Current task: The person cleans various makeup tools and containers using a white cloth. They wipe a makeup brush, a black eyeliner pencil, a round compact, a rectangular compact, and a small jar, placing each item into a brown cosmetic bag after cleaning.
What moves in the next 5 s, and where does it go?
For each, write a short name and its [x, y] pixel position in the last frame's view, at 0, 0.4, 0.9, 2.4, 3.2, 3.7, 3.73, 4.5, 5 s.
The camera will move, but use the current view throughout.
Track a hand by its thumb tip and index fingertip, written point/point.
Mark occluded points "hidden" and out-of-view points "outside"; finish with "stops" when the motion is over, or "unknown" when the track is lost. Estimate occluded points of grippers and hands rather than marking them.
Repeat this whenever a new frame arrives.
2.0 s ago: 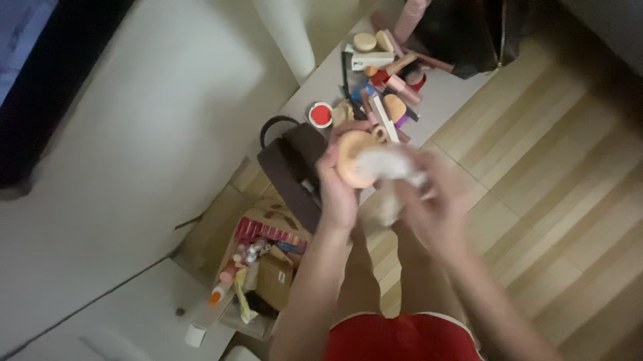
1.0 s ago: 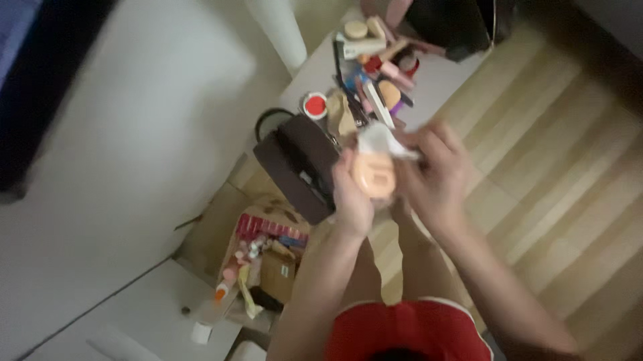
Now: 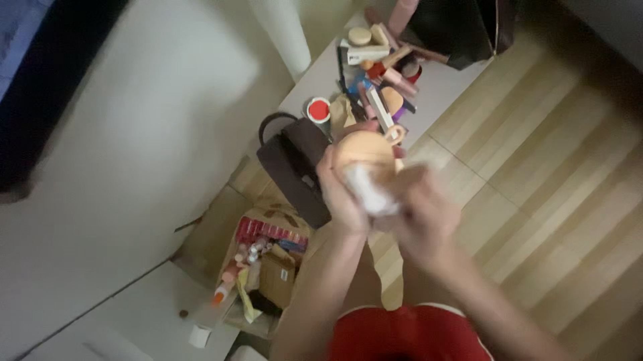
peach round compact with loop: [364, 158] [359, 164] [370, 160] [372, 159] [381, 175] [379, 173] [384, 179] [382, 161] [372, 158]
white wipe: [372, 192] [375, 194] [377, 194] [454, 153] [400, 150] [396, 175] [404, 162] [463, 131] [376, 185]
left hand: [329, 146]/[373, 133] [329, 153]/[371, 134] [339, 153]/[378, 138] [324, 139]/[372, 122] [356, 151]/[379, 134] [354, 157]/[384, 141] [355, 158]/[383, 141] [352, 144]/[391, 128] [346, 145]/[373, 127]
right hand: [397, 192]/[394, 177] [401, 188]/[405, 179] [393, 190]/[395, 166] [468, 148]/[465, 142] [397, 180]/[404, 163] [401, 192]/[407, 173] [410, 185]/[417, 164] [462, 139]/[471, 138] [397, 186]/[404, 181]

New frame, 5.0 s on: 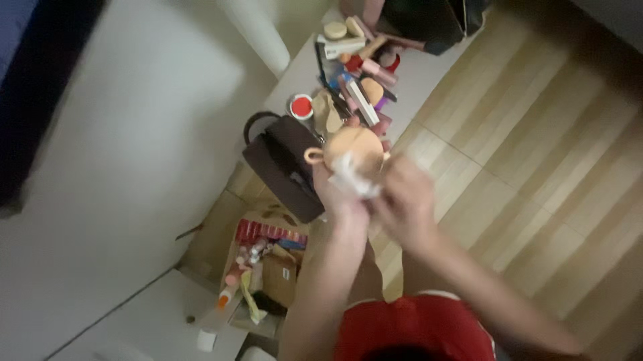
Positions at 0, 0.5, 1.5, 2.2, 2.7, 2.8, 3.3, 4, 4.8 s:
peach round compact with loop: [353, 152] [304, 183] [303, 166] [321, 149] [338, 156] [340, 158] [331, 157] [329, 161] [288, 158]
white wipe: [354, 178] [416, 78] [405, 88] stops
beige cloth: [327, 112] [327, 112] [268, 142] [314, 137] [351, 179] [352, 183] [325, 132] [300, 133] hidden
left hand: [325, 141]/[351, 121] [275, 175]/[301, 161] [313, 164]/[322, 157] [306, 137]/[317, 123] [316, 144]/[325, 126] [309, 146]/[328, 131] [299, 155]/[326, 126] [302, 159]/[323, 133] [283, 156]/[276, 148]
right hand: [379, 178]/[384, 173] [426, 77]/[430, 71] [298, 194]/[295, 144] [342, 172]/[328, 145] [363, 138]/[350, 139] [366, 134]/[354, 137] [318, 182]/[319, 130] [325, 148]/[320, 123] [318, 176]/[339, 163]

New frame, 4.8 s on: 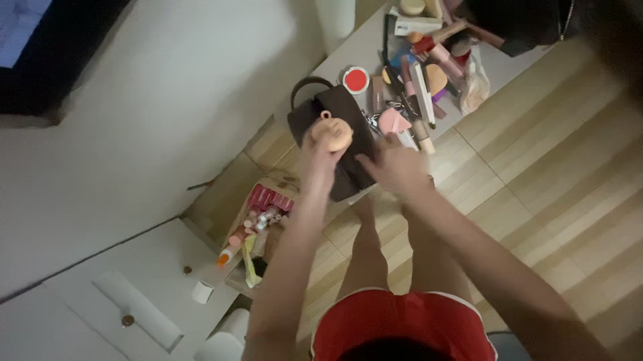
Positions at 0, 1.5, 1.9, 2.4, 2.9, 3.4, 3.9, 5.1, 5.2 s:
white wipe: [474, 83] [474, 83] [474, 83] [474, 83] [474, 83] [474, 83] [474, 81] [442, 119] [421, 129]
beige cloth: hidden [388, 180] [381, 183] [418, 173] [461, 143] [400, 130] hidden [428, 110] [428, 110]
round white and red compact: [356, 80] [356, 80] [356, 80] [356, 80] [370, 76] [387, 70] [428, 120] [417, 158] [415, 158]
brown cosmetic bag: [335, 143] [329, 141] [328, 139] [353, 136] stops
left hand: [329, 131]/[322, 121] [352, 153]/[351, 149] [350, 153]/[349, 152] [360, 86]/[363, 51] [362, 93]/[361, 69] [362, 61]/[397, 50] [383, 108]/[439, 94] [397, 135]/[436, 129] [378, 133]/[421, 116]
right hand: [361, 159]/[384, 149] [370, 154]/[384, 146] [362, 158]/[377, 151] [428, 160]/[421, 164] [481, 136]/[471, 132] [419, 111]/[419, 101] [478, 93]/[487, 87] [435, 185]/[436, 144] [426, 198]/[426, 153]

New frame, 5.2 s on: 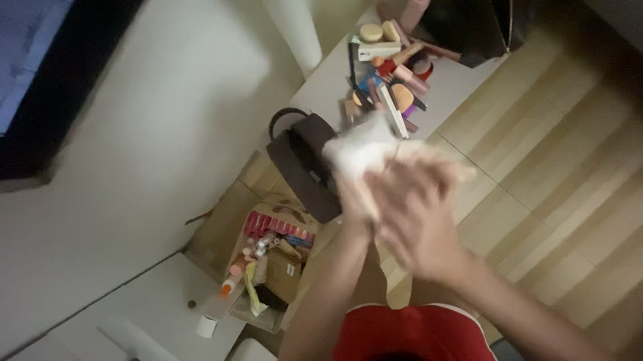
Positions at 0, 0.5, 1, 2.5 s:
white wipe: [367, 155] [372, 152] [372, 164] [406, 157]
round white and red compact: [379, 179] [373, 180] [363, 168] [383, 179]
left hand: [341, 159]/[379, 139] [348, 157]/[385, 146] [355, 171]/[381, 147] [350, 164]/[393, 157]
right hand: [383, 219]/[377, 176] [382, 206]/[378, 168] [382, 217]/[376, 177] [399, 216]/[395, 181]

